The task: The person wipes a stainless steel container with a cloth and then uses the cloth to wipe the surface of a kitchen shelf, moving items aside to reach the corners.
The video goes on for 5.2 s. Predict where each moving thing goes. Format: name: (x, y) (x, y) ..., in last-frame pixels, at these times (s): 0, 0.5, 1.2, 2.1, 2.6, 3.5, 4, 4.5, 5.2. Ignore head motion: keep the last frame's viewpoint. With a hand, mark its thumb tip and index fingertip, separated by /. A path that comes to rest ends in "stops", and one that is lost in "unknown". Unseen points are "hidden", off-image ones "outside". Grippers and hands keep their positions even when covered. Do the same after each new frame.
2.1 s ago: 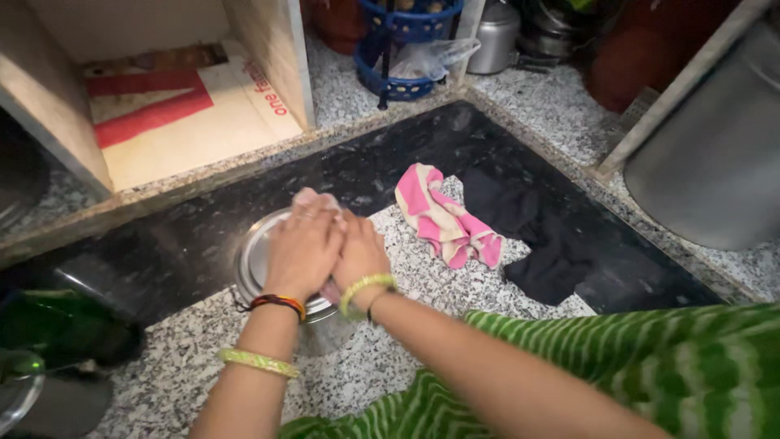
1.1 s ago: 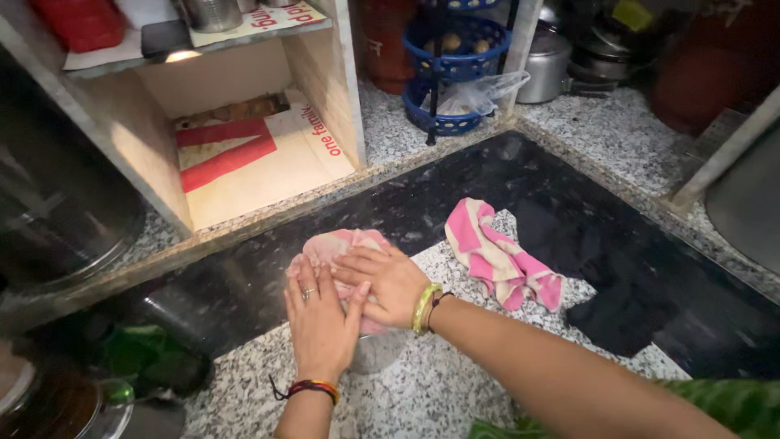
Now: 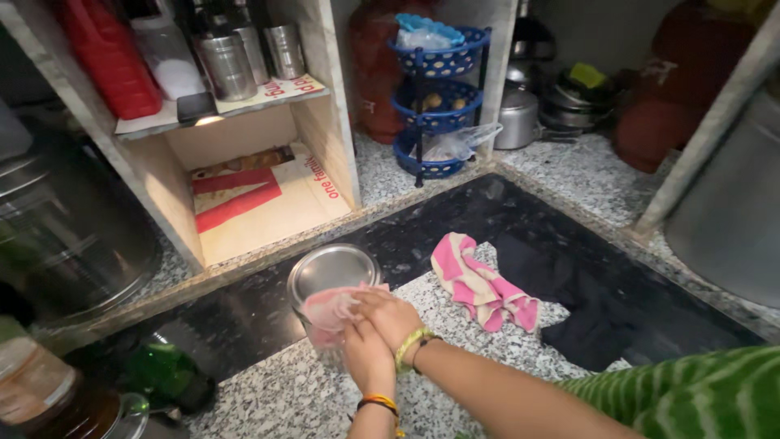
small pale pink cloth: (339, 311) (384, 263) (356, 248) (367, 253) (388, 315) (389, 312) (380, 342) (378, 273) (327, 291)
left hand: (362, 314)/(356, 315) (324, 251)/(345, 255) (356, 273)/(328, 254) (357, 300)/(350, 268) (388, 280)/(346, 261) (379, 310)/(373, 271) (377, 296)/(361, 262) (371, 294)/(360, 265) (265, 287)/(265, 281)
right hand: (359, 317)/(353, 303) (391, 251)/(390, 242) (363, 235)/(342, 245) (370, 249)/(361, 241) (386, 280)/(353, 291) (360, 273)/(346, 287) (387, 332)/(391, 323) (375, 262)/(362, 254) (324, 338)/(309, 319)

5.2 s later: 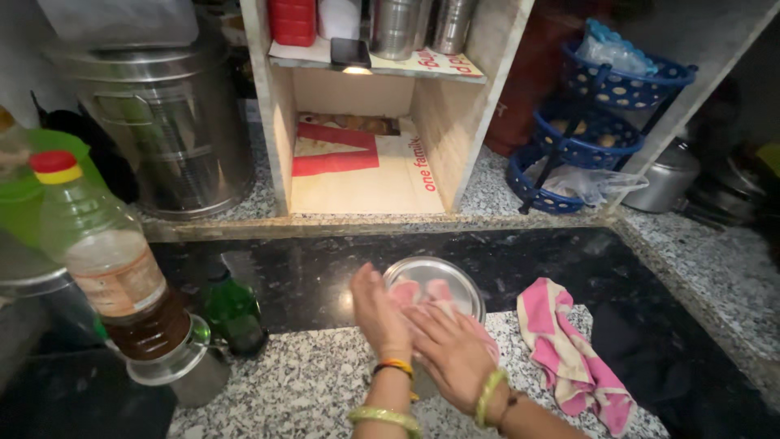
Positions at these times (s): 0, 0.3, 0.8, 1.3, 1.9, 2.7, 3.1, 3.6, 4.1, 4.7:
stainless steel container with round lid: (431, 317) (415, 317) (397, 310) (424, 320) (402, 340) (365, 336) (362, 326) (356, 332) (365, 342) (355, 361)
small pale pink cloth: (436, 307) (402, 256) (457, 271) (455, 367) (430, 281) (403, 311) (413, 336) (401, 397) (414, 388) (405, 337)
left hand: (373, 275)/(370, 266) (372, 276)/(374, 271) (399, 292)/(384, 266) (409, 295)/(365, 299) (374, 297)/(363, 276) (363, 314)/(306, 274) (352, 299)/(303, 258) (338, 309)/(296, 269) (376, 326)/(338, 266) (359, 343)/(328, 283)
right hand: (417, 359)/(406, 330) (374, 282)/(371, 268) (450, 276)/(460, 262) (469, 350)/(467, 341) (441, 304)/(434, 282) (415, 307)/(409, 312) (430, 311)/(417, 303) (389, 330)/(369, 332) (435, 366)/(426, 355) (401, 327)/(386, 325)

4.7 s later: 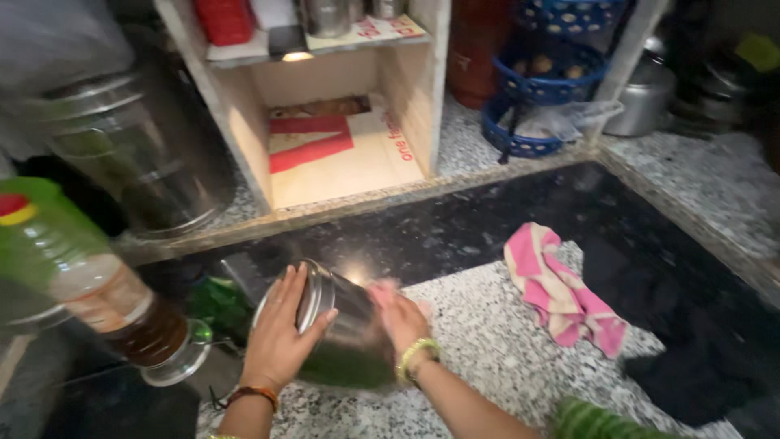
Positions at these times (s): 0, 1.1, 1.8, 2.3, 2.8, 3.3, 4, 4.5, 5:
stainless steel container with round lid: (329, 329) (347, 304) (323, 376) (323, 376) (323, 376) (340, 316) (343, 312) (338, 304) (339, 304)
small pale pink cloth: (390, 302) (452, 325) (405, 241) (412, 309) (405, 263) (388, 280) (356, 250) (329, 288) (387, 295)
left hand: (335, 313)/(299, 263) (417, 284)/(377, 247) (398, 300)/(385, 275) (430, 264)/(427, 239) (376, 207)/(402, 215) (319, 238)/(327, 248) (322, 289)/(306, 267) (303, 264)/(322, 260) (316, 267)/(314, 257)
right hand: (383, 293)/(373, 294) (465, 294)/(462, 296) (424, 213)/(439, 198) (448, 288)/(429, 232) (399, 214)/(397, 193) (382, 257)/(383, 233) (363, 267)/(356, 235) (334, 299)/(317, 287) (406, 299)/(393, 297)

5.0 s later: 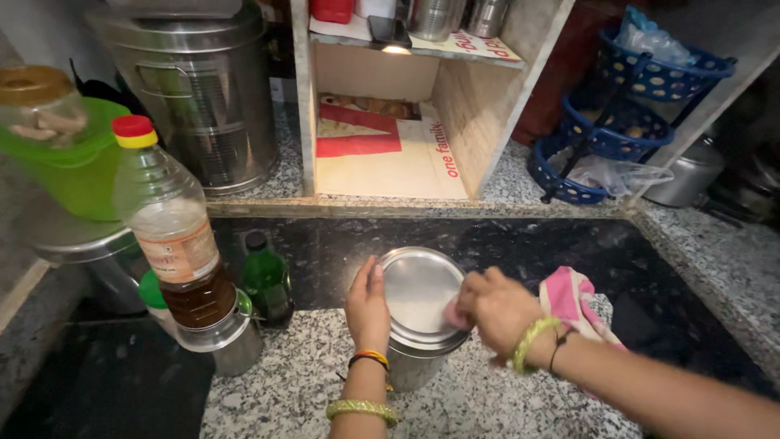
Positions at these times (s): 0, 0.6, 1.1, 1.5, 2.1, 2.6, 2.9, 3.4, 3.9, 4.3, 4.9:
stainless steel container with round lid: (418, 315) (414, 316) (414, 315) (421, 317) (438, 317) (433, 311) (433, 311) (435, 317) (432, 313) (437, 320) (428, 317)
small pale pink cloth: (458, 315) (418, 295) (426, 306) (446, 350) (418, 265) (437, 270) (470, 315) (454, 362) (444, 311) (434, 329) (445, 279)
left hand: (378, 270)/(372, 259) (375, 267)/(371, 267) (375, 266)/(370, 255) (377, 269)/(375, 257) (395, 275)/(371, 235) (388, 273)/(375, 256) (388, 271)/(378, 258) (386, 273)/(374, 260) (374, 272)/(375, 264) (386, 276)/(378, 263) (382, 277)/(376, 266)
right hand: (480, 323)/(465, 318) (389, 262)/(382, 244) (424, 311)/(424, 273) (475, 369)/(438, 365) (406, 268)/(395, 254) (415, 244)/(419, 245) (458, 297)/(479, 268) (448, 333)/(436, 326) (401, 318)/(396, 285) (468, 360)/(437, 324) (393, 290)/(386, 252)

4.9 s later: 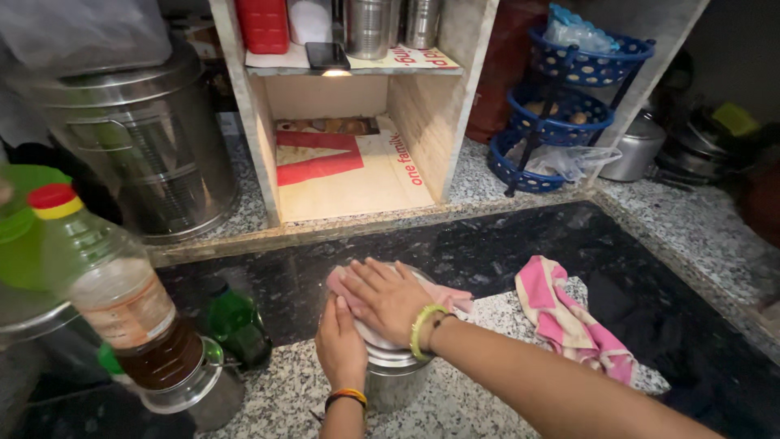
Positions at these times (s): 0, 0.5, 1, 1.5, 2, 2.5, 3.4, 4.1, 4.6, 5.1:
small pale pink cloth: (402, 293) (417, 279) (400, 345) (429, 313) (407, 296) (423, 328) (421, 306) (391, 275) (418, 274) (413, 315)
left hand: (342, 300)/(336, 290) (339, 301)/(333, 288) (344, 301)/(337, 288) (343, 301)/(334, 288) (340, 299)/(332, 287) (332, 301)/(334, 290) (323, 302)/(333, 293) (338, 302)/(335, 297) (352, 302)/(338, 296) (358, 296)/(342, 280)
right hand: (352, 314)/(340, 276) (409, 266)/(403, 258) (385, 368)/(370, 330) (373, 346)/(362, 305) (404, 301)/(392, 271) (379, 372)/(365, 329) (361, 346)/(345, 304) (383, 298)/(370, 265) (374, 264)/(381, 263) (412, 342)/(426, 292)

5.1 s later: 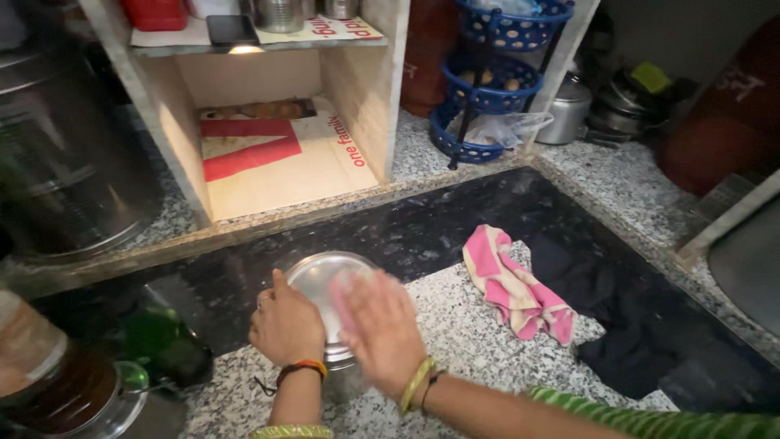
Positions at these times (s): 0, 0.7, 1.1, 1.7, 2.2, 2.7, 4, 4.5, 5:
stainless steel container with round lid: (333, 323) (335, 308) (335, 306) (341, 304) (346, 299) (341, 305) (320, 324) (336, 320) (336, 313)
small pale pink cloth: (347, 302) (363, 275) (377, 316) (377, 267) (390, 340) (384, 319) (347, 270) (364, 260) (348, 265)
left hand: (295, 289)/(277, 274) (315, 272)/(299, 249) (333, 254)/(314, 235) (353, 263)/(340, 234) (359, 259)/(343, 233) (326, 266)/(291, 269) (278, 261)/(263, 280) (285, 285)/(278, 271) (284, 281)/(277, 272)
right hand: (348, 329)/(358, 277) (329, 240)/(325, 245) (357, 302)/(352, 284) (380, 246)/(359, 246) (376, 283)/(352, 294) (392, 325)/(410, 300) (348, 279)/(342, 255) (310, 298)/(291, 274) (296, 249)/(288, 262)

